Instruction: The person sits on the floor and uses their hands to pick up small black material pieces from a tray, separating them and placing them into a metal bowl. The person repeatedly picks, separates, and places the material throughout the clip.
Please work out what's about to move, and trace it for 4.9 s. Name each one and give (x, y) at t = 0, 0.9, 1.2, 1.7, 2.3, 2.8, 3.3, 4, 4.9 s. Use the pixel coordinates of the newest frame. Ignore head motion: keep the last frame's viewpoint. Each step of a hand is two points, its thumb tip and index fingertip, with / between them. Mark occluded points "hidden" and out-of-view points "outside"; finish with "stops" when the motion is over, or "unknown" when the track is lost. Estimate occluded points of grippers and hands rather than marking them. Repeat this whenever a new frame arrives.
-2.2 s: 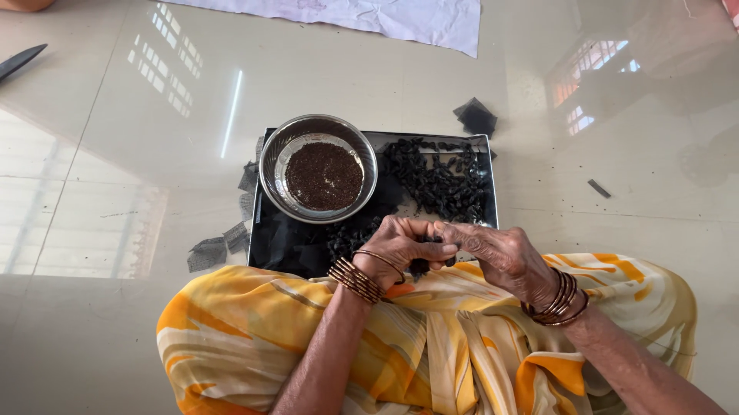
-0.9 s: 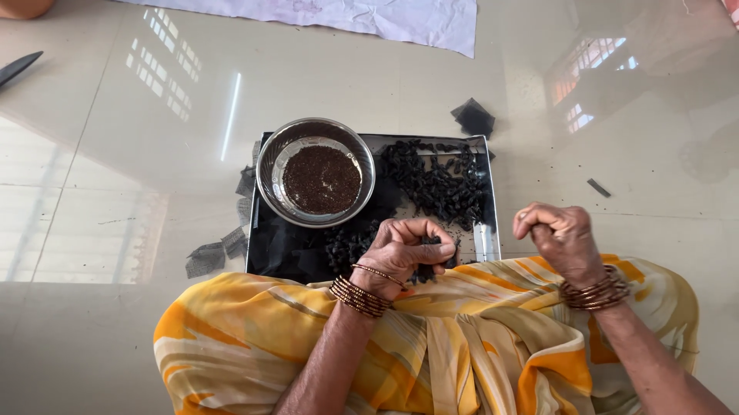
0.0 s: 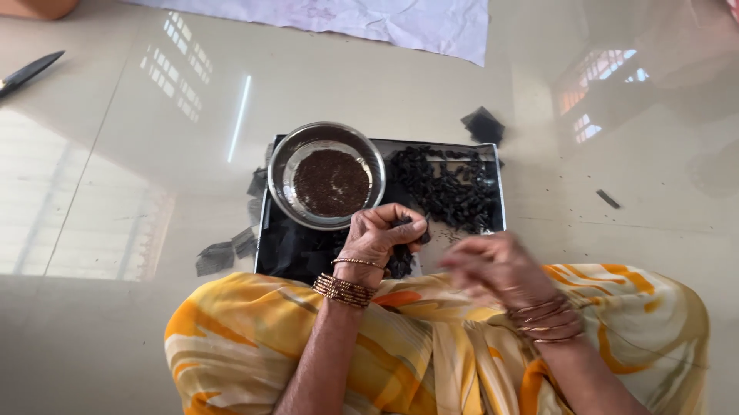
black fabric garland on thread: (403, 254) (385, 249) (377, 244) (360, 243) (392, 252) (402, 264) (406, 258) (422, 279) (403, 276)
left hand: (427, 226)/(425, 227) (404, 218)/(402, 218) (397, 210)/(396, 211) (382, 207)/(381, 207) (416, 228)/(415, 225) (428, 245)/(427, 237) (425, 229)/(427, 230) (448, 265)/(445, 266) (433, 248)/(437, 248)
right hand: (469, 263)/(456, 248) (442, 245)/(434, 208) (504, 236)/(488, 226) (409, 239)/(395, 208) (457, 223)/(451, 183) (457, 255)/(427, 227) (457, 254)/(448, 224) (496, 234)/(480, 238) (459, 212)/(455, 205)

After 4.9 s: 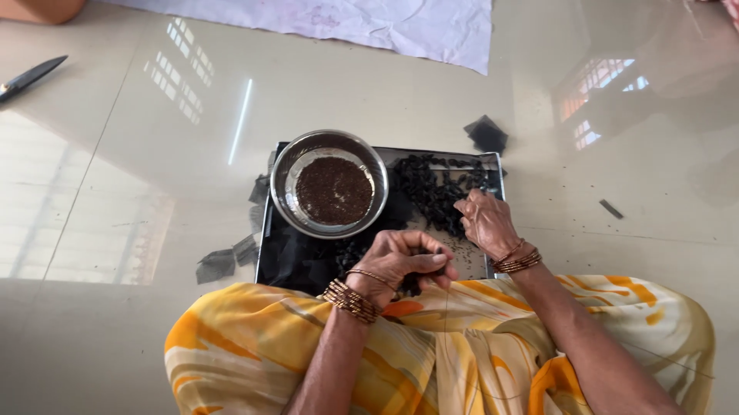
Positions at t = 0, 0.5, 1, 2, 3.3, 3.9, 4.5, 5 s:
black fabric garland on thread: (411, 280) (406, 268) (419, 263) (413, 258) (404, 259) (425, 281) stops
small black fabric bud: (463, 210) (474, 209) (454, 234) hidden hidden hidden hidden hidden
left hand: (442, 253)/(445, 254) (438, 249)/(431, 247) (445, 236)/(444, 234) (448, 232)/(439, 235) (433, 225)/(425, 227) (459, 268)/(457, 266) (452, 265)/(447, 262) (454, 271)/(451, 266)
right hand: (464, 217)/(460, 209) (485, 197)/(480, 193) (462, 241)/(465, 232) (460, 243)/(457, 244) (483, 218)/(468, 221) (491, 223)/(482, 233) (471, 272)/(454, 236) (484, 269)/(446, 247)

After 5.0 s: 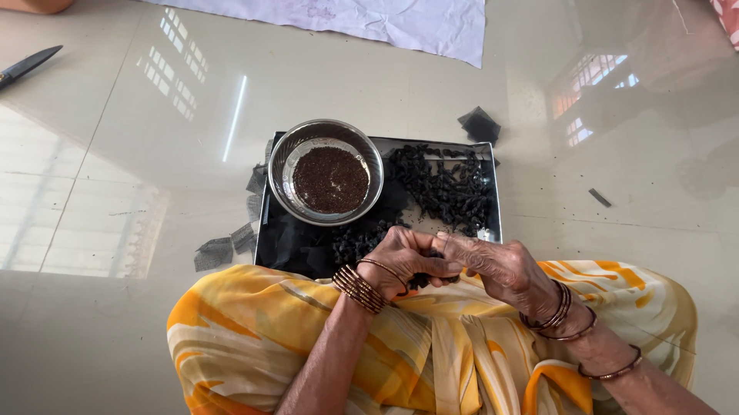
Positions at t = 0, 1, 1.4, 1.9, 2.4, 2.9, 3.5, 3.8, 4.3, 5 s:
black fabric garland on thread: (421, 274) (426, 271) (395, 245) (395, 249) (404, 240) (409, 250) (408, 259) (412, 253) (405, 259) (404, 251)
left hand: (452, 263)/(449, 258) (450, 250)/(448, 247) (408, 212)/(409, 215) (416, 218)/(416, 219) (430, 214)/(428, 214) (430, 232)/(428, 231) (432, 242)/(435, 240) (426, 233)/(429, 232) (418, 235)/(415, 237) (427, 227)/(429, 233)
right hand: (482, 261)/(444, 238) (497, 248)/(491, 255) (527, 276)/(512, 297) (535, 231)/(517, 216) (530, 204)/(512, 198) (468, 224)/(457, 198) (455, 253)/(428, 226) (457, 263)/(437, 233) (526, 211)/(534, 200) (506, 192)/(503, 183)

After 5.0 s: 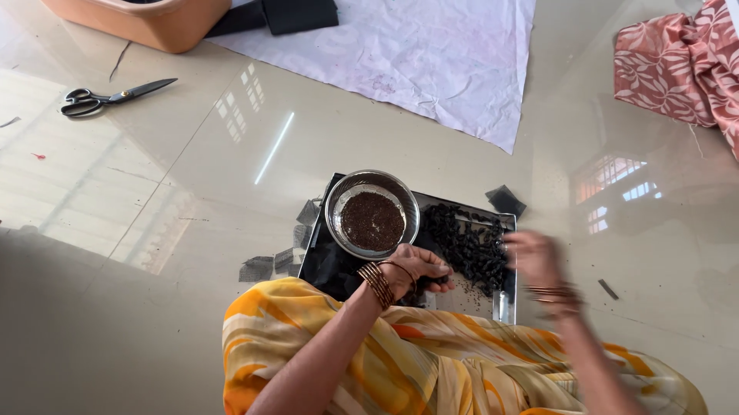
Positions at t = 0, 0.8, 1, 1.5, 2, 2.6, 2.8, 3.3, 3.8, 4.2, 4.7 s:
black fabric garland on thread: (421, 286) (416, 273) (423, 274) (424, 273) (421, 286) (428, 281) (428, 283) (426, 285) (422, 275) (419, 272) (421, 269)
small black fabric bud: hidden (474, 249) (480, 244) (469, 244) (472, 245) (463, 268) (461, 272) hidden hidden hidden hidden
left hand: (446, 267)/(446, 273) (444, 251)/(438, 254) (449, 251)/(441, 256) (447, 253)/(443, 257) (450, 260)/(445, 265) (457, 267)/(457, 269) (460, 272)/(458, 272) (457, 269)/(449, 270) (447, 255)/(440, 258) (445, 248)/(441, 249) (443, 246)/(438, 249)
right hand: (519, 250)/(517, 242) (471, 246)/(476, 244) (483, 242)/(484, 238) (482, 246)/(476, 237) (482, 245)/(482, 239) (469, 270)/(465, 262) (468, 270)/(467, 265) (462, 272)/(455, 267) (476, 248)/(468, 241) (482, 255)/(473, 261) (493, 246)/(480, 246)

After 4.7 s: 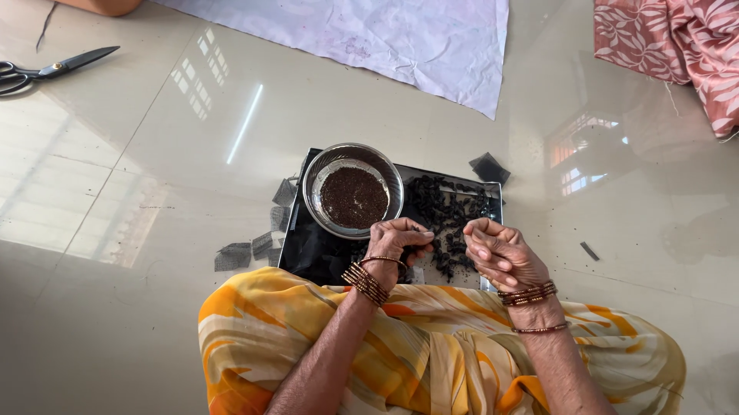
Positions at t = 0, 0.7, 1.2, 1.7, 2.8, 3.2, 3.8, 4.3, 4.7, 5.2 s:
black fabric garland on thread: (408, 258) (420, 273) (418, 271) (415, 275) (409, 263) (406, 271) (412, 277) stops
left hand: (430, 234)/(425, 237) (450, 256)/(448, 257) (445, 252)/(442, 254) (443, 260)/(437, 259) (425, 235)/(426, 236) (427, 251)/(425, 252) (438, 257)/(435, 255) (442, 266)/(441, 263) (440, 257)/(438, 256) (439, 259)/(433, 260)
right hand: (482, 232)/(469, 232) (474, 240)/(469, 244) (504, 258)/(491, 252) (466, 272)/(442, 244) (557, 256)/(560, 249) (500, 246)/(503, 219) (474, 253)/(470, 224) (461, 276)/(438, 246) (462, 273)/(456, 248) (493, 258)/(494, 260)

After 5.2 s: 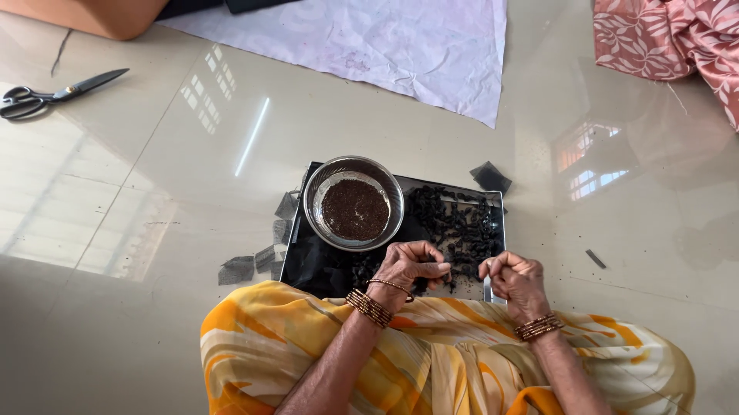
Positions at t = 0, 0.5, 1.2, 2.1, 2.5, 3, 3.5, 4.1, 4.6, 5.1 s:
black fabric garland on thread: (420, 284) (410, 277) (416, 280) (418, 276) (412, 270) (415, 273) (426, 284) (415, 279) (424, 281) (425, 286)
small black fabric bud: hidden hidden (483, 233) (444, 248) hidden hidden hidden hidden hidden hidden
left hand: (445, 263)/(439, 265) (432, 254)/(430, 255) (448, 257)/(434, 259) (444, 254)/(438, 255) (439, 248)/(426, 252) (439, 249)/(434, 250) (457, 274)/(453, 270) (444, 263)/(441, 262) (448, 264)/(441, 260) (452, 273)/(451, 269)
right hand: (501, 262)/(501, 265) (528, 245)/(523, 240) (488, 239)/(490, 234) (446, 271)/(437, 254) (492, 250)/(478, 256) (470, 256)/(456, 255) (482, 242)/(472, 241) (511, 258)/(497, 258) (479, 285)/(449, 251) (484, 281)/(458, 258)

